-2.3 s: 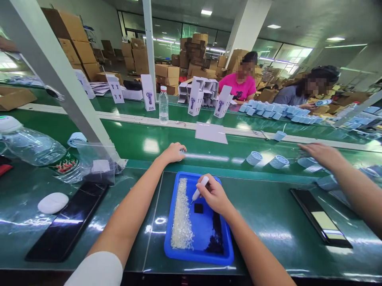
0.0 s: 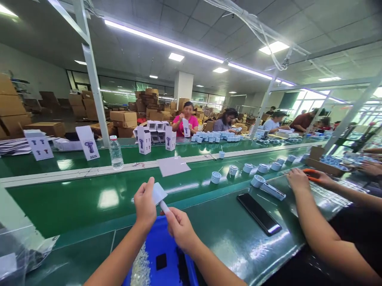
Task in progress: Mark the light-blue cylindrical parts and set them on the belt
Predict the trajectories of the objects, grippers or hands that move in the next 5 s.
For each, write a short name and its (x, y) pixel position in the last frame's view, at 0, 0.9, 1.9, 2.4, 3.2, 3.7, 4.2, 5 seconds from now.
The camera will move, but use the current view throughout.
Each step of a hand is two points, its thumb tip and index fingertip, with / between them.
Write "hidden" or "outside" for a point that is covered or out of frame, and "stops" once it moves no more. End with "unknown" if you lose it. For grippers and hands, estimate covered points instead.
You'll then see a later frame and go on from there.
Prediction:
white marker pen: (165, 209) (172, 199) (175, 199) stops
light-blue cylindrical part: (158, 193) (133, 188) (138, 204) (160, 198) stops
left hand: (154, 180)/(151, 194) (152, 188)/(142, 188) (146, 190)/(146, 188) (138, 185)/(138, 185) (138, 187)/(139, 188) stops
right hand: (166, 212)/(158, 220) (173, 203)/(170, 209) (175, 200)/(175, 208) (175, 201)/(175, 207) (175, 202)/(175, 208) (174, 201)/(175, 208) (175, 201)/(176, 208) (175, 200)/(174, 205)

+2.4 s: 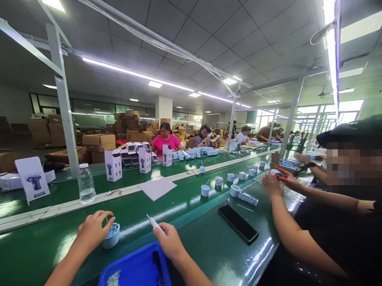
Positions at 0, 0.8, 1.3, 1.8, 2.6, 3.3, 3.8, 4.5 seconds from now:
white marker pen: (156, 226) (154, 226) (154, 226) (155, 226) (156, 224) (157, 225) (157, 224) (135, 269)
light-blue cylindrical part: hidden hidden hidden hidden hidden hidden outside (60, 255)
left hand: (112, 217)/(113, 218) (112, 220)/(113, 221) (112, 221)/(113, 222) (113, 222)/(113, 224) (115, 220)/(114, 220) (116, 222)/(115, 222) (82, 239)/(78, 238) (76, 247)/(61, 247)
right hand: (154, 228)/(154, 235) (153, 229)/(155, 237) (153, 228)/(154, 237) (153, 228)/(155, 237) (154, 227)/(153, 234) (154, 227)/(153, 233) (156, 227)/(154, 227) (133, 261)/(135, 267)

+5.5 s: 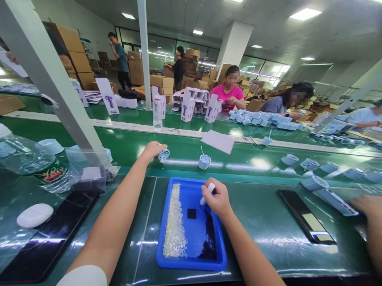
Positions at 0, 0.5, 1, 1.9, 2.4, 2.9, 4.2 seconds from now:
white marker pen: (207, 194) (208, 194) (198, 201) (217, 172) (209, 172) hidden (205, 181)
light-blue cylindrical part: (164, 155) (167, 148) (180, 145) (201, 154) (204, 152) (212, 155) (181, 160)
left hand: (167, 147)/(163, 150) (170, 139)/(165, 143) (182, 135)/(177, 141) (205, 145)/(192, 149) (205, 144)/(194, 151) (215, 149)/(206, 152) (175, 158)/(172, 149)
right hand: (203, 186)/(207, 194) (203, 187)/(209, 195) (194, 195)/(201, 203) (219, 173)/(215, 168) (210, 174)/(204, 170) unknown

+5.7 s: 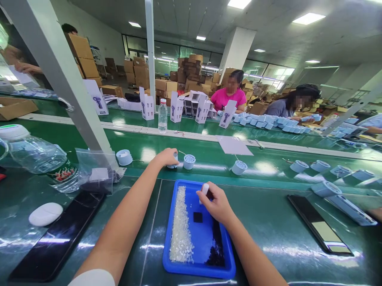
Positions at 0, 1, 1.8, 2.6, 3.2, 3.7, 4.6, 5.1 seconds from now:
white marker pen: (204, 191) (218, 193) (217, 194) (218, 192) (218, 189) (219, 184) (219, 175) (220, 175)
light-blue cylindrical part: (173, 161) (176, 154) (181, 147) (182, 147) (182, 141) (206, 144) (242, 148) (264, 153)
left hand: (178, 163)/(177, 155) (181, 158)/(179, 150) (191, 149)/(185, 140) (191, 148)/(186, 139) (189, 135)/(181, 132) (199, 142)/(194, 144) (212, 148)/(203, 153) (218, 148)/(210, 152)
right hand: (198, 192)/(202, 198) (213, 188)/(218, 196) (212, 188)/(217, 196) (213, 187)/(219, 195) (215, 183)/(219, 192) (217, 183)/(216, 182) (221, 177)/(214, 174) (221, 177)/(210, 181)

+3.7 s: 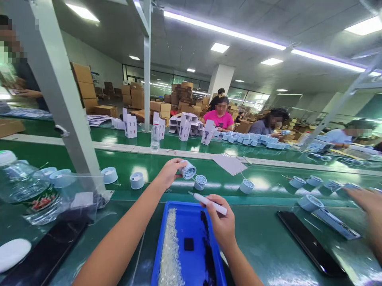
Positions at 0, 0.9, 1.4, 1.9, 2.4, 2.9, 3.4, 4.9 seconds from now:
white marker pen: (209, 204) (210, 195) (211, 195) (205, 200) (196, 212) (206, 212) (206, 213) (213, 199)
light-blue cylindrical part: (188, 170) (209, 174) (228, 176) (186, 182) stops
light-blue cylindrical part: (137, 180) (137, 180) (137, 180) (137, 180) hidden hidden hidden (203, 181)
left hand: (189, 162)/(185, 164) (202, 168)/(194, 173) (206, 169)/(200, 171) (181, 188)/(184, 170) (162, 184)/(158, 176) (166, 185)/(162, 175) (168, 185)/(164, 176) (206, 173)/(195, 174)
right hand: (207, 204)/(206, 203) (211, 197)/(205, 194) (211, 197)/(201, 202) (204, 199)/(205, 201) (192, 208)/(195, 214) (200, 207)/(205, 217) (200, 207)/(206, 215) (215, 199)/(209, 192)

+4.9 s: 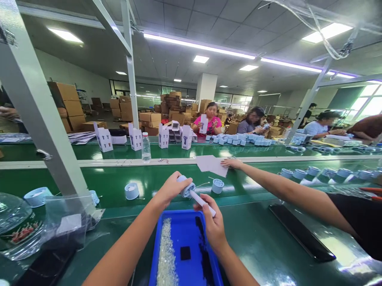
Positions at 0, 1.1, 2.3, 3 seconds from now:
white marker pen: (202, 203) (194, 206) (197, 218) (199, 220)
light-blue cylindrical part: (186, 187) (168, 185) (173, 188) (173, 188)
left hand: (193, 178)/(183, 181) (171, 188)/(170, 180) (157, 195)/(155, 187) (160, 192)/(156, 182)
right hand: (204, 203)/(198, 197) (193, 205)/(193, 204) (192, 213)/(197, 222) (192, 217)/(198, 225)

